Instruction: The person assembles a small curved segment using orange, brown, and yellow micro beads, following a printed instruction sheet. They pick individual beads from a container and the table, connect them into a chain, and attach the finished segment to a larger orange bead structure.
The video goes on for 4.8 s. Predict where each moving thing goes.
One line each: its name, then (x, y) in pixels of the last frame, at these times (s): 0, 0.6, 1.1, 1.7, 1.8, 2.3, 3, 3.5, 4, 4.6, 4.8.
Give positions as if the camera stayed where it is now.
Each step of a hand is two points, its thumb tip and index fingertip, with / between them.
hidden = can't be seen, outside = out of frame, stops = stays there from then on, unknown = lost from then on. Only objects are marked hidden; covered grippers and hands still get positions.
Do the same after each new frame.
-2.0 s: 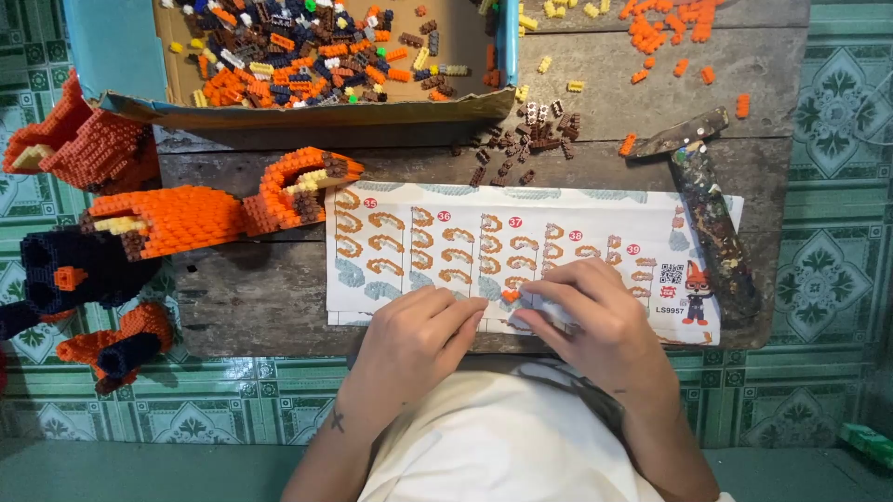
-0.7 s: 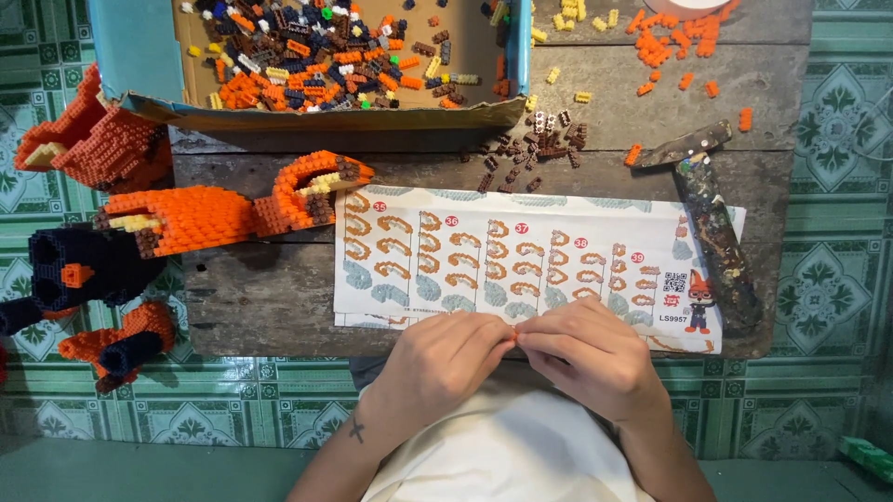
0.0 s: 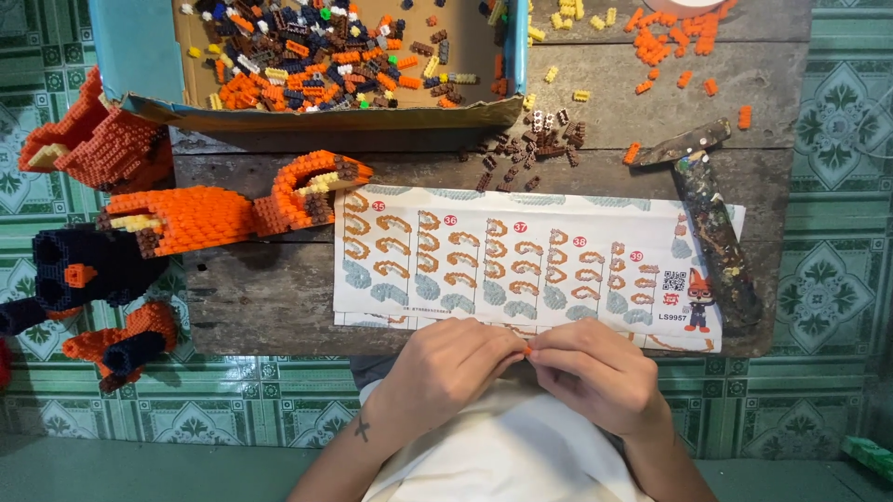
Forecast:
large orange bead structure with two ears: (234, 213) (234, 213) (231, 214) (306, 325) (317, 325) stops
small orange bead segment: (527, 351) (585, 289) (583, 280) (579, 274) (579, 274) (578, 274) (591, 243) stops
left hand: (519, 361)/(521, 345) (334, 241)/(244, 192) (348, 219)/(271, 155) (422, 363)/(386, 273) (426, 363)/(397, 279) (406, 367)/(384, 283) (399, 355)/(370, 269) stops
right hand: (533, 362)/(537, 358) (592, 306)/(590, 291) (593, 293)/(596, 278) (589, 291)/(588, 274) (589, 293)/(587, 273) (590, 294)/(588, 273) (601, 265)/(594, 245) (594, 267)/(584, 242) (494, 351)/(471, 319) (458, 356)/(437, 309) (457, 355)/(438, 309)

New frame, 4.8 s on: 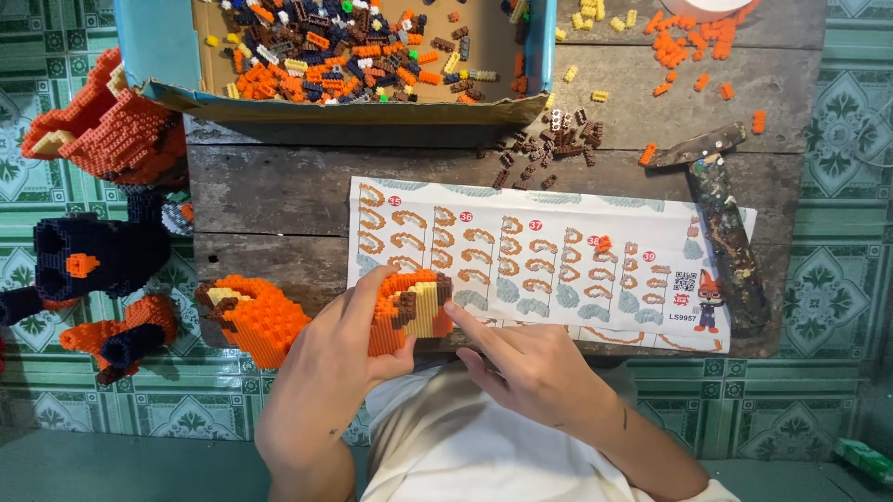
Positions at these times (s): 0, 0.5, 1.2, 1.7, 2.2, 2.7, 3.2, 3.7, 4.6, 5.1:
large orange bead structure with two ears: (321, 319) (322, 319) (323, 318) (323, 318) (322, 318) (323, 318) (322, 319) (324, 319) (290, 314) (272, 247)
left hand: (408, 351)/(383, 267) (410, 350)/(386, 268) (407, 350)/(387, 269) (408, 349)/(386, 268) (407, 351)/(384, 268) (408, 351)/(384, 268) (404, 351)/(382, 268) (407, 352)/(386, 270) (390, 367)/(377, 280) (371, 289)/(342, 213)
right hand: (467, 351)/(451, 304) (468, 352)/(453, 302) (468, 351)/(453, 301) (471, 350)/(453, 301) (471, 351)/(455, 300) (472, 351)/(456, 302) (469, 348)/(457, 293) (476, 348)/(459, 297) (471, 363)/(455, 329) (569, 311)/(561, 282)

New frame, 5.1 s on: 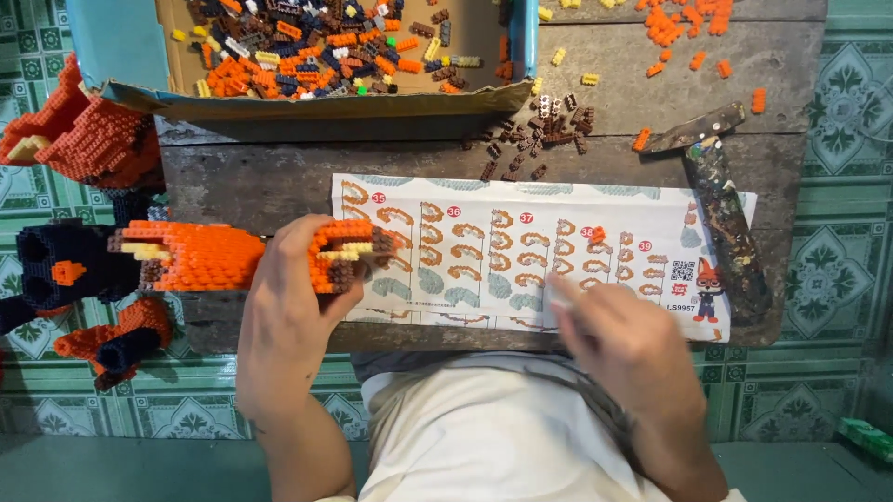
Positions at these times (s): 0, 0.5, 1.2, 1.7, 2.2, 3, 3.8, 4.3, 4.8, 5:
large orange bead structure with two ears: (251, 257) (251, 260) (253, 262) (252, 249) (252, 239) stops
small orange bead segment: (596, 236) (596, 236) (596, 236) (596, 236) (596, 236) (518, 359) (513, 352) (553, 312) (570, 293) (559, 324)
left hand: (358, 292)/(321, 218) (364, 278)/(321, 224) (368, 275)/(322, 223) (355, 280)/(325, 222) (363, 273)/(314, 202) (502, 379)/(509, 357) (505, 362)/(506, 348) (523, 303)/(528, 289) (548, 304)/(549, 289) (535, 343)/(533, 326)
right hand: (562, 306)/(553, 277) (561, 287)/(550, 251) (572, 287)/(558, 251) (523, 313)/(507, 284) (606, 259)/(640, 201) (528, 379)/(529, 362) (524, 363)/(523, 353) (563, 329)/(561, 315) (581, 313)/(579, 298) (575, 335)/(571, 313)

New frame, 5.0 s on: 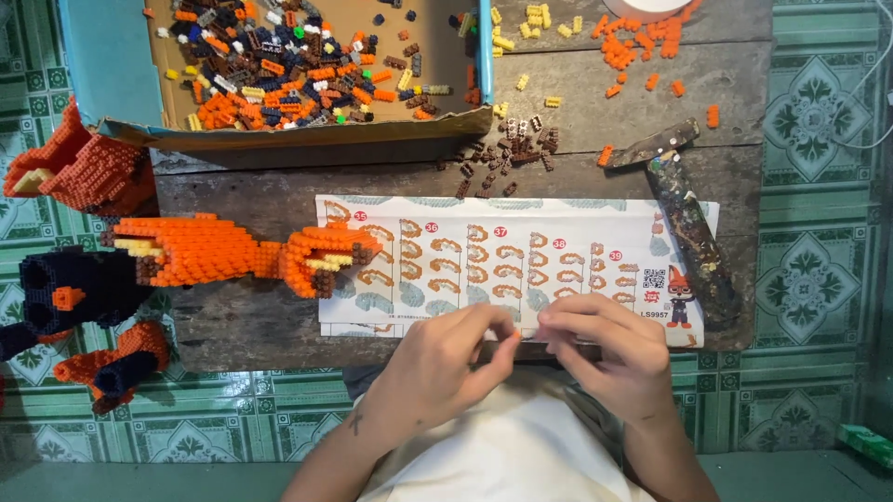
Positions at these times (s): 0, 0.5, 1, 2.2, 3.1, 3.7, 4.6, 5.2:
small orange bead segment: (540, 333) (507, 350) (502, 343) (551, 292) (527, 296) (508, 301) (495, 309) (494, 307)
left hand: (510, 350)/(508, 334) (483, 359)/(482, 349) (487, 357)/(489, 346) (590, 132)/(600, 116) (475, 328)/(488, 306) (478, 322)/(483, 306) stops
right hand: (553, 343)/(546, 321) (516, 366)/(514, 348) (512, 359)/(513, 344) (566, 304)/(552, 298) (536, 312)/(534, 298) (520, 319)/(512, 306) (510, 322)/(501, 309) (508, 324)/(496, 309)

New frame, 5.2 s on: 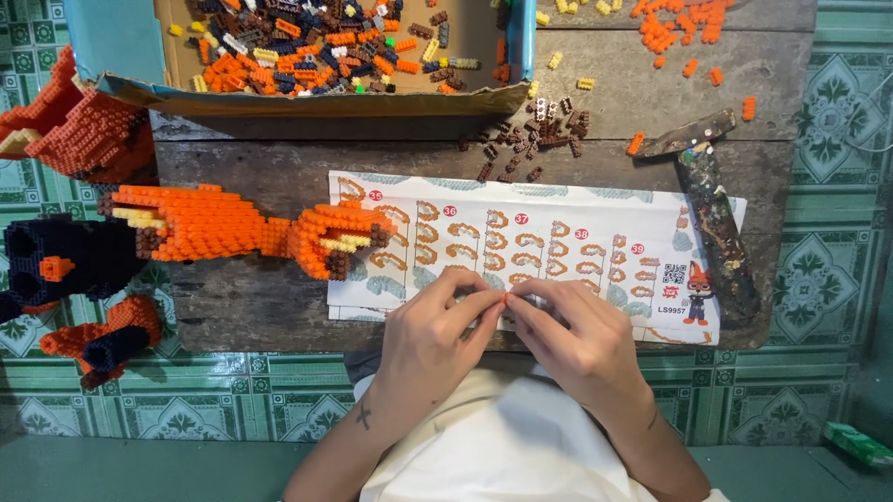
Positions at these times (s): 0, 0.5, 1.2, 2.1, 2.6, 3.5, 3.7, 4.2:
large orange bead structure with two ears: (247, 230) (244, 230) (242, 208) stops
small brown bead: hidden hidden hidden (495, 279) (509, 313) (515, 312) (514, 311) (514, 320)
small brown bead: hidden hidden hidden (557, 281) (533, 324) (523, 312) (522, 311) (522, 319)
left hand: (492, 310)/(497, 296) (368, 263)/(336, 209) (474, 240)/(491, 219) (491, 289)/(496, 279) (509, 328)/(499, 317) (514, 334)/(508, 327) (513, 334)/(506, 327) (512, 340)/(503, 335)
right hand: (521, 316)/(512, 300) (526, 313)/(518, 292) (523, 193)/(513, 191) (564, 291)/(559, 286) (540, 323)/(543, 315) (527, 322)/(539, 310) (526, 321)/(537, 311) (525, 330)/(536, 317)

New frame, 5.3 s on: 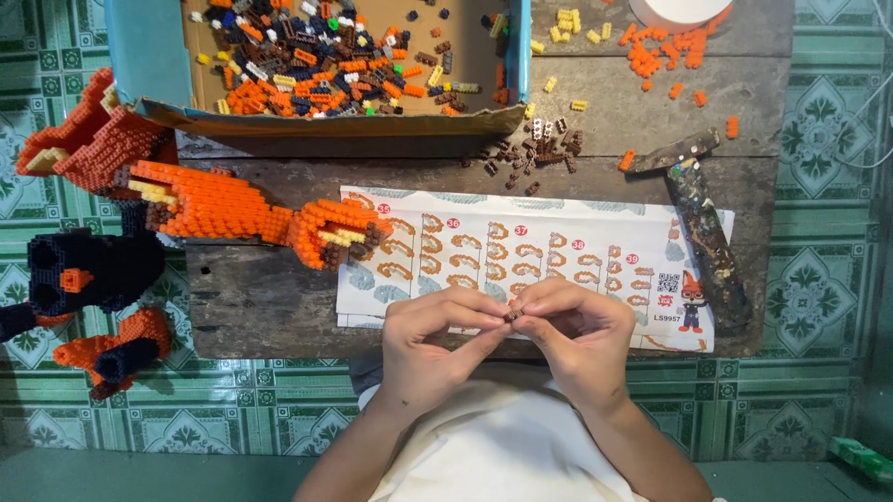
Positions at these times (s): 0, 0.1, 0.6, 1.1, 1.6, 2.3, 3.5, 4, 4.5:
small orange bead segment: hidden hidden (512, 293) (508, 293) (508, 295) hidden (489, 295) (490, 294) hidden
small brown bead: (508, 318) (507, 320) (499, 309) (491, 298) (483, 287) stops
small brown bead: (513, 317) (512, 319) hidden hidden hidden (484, 290) stops
left hand: (510, 328)/(505, 322) (510, 331)/(503, 324) (469, 295)/(481, 290) (476, 291)/(480, 288) (481, 288)/(486, 283) outside outside outside outside
right hand: (512, 319)/(524, 315) (508, 319)/(519, 315) (526, 302)/(514, 296) (519, 295)/(508, 291) (515, 300)/(508, 293) (509, 294)/(505, 300) (492, 301)/(488, 301) (493, 301)/(490, 298) (499, 299)/(501, 299)

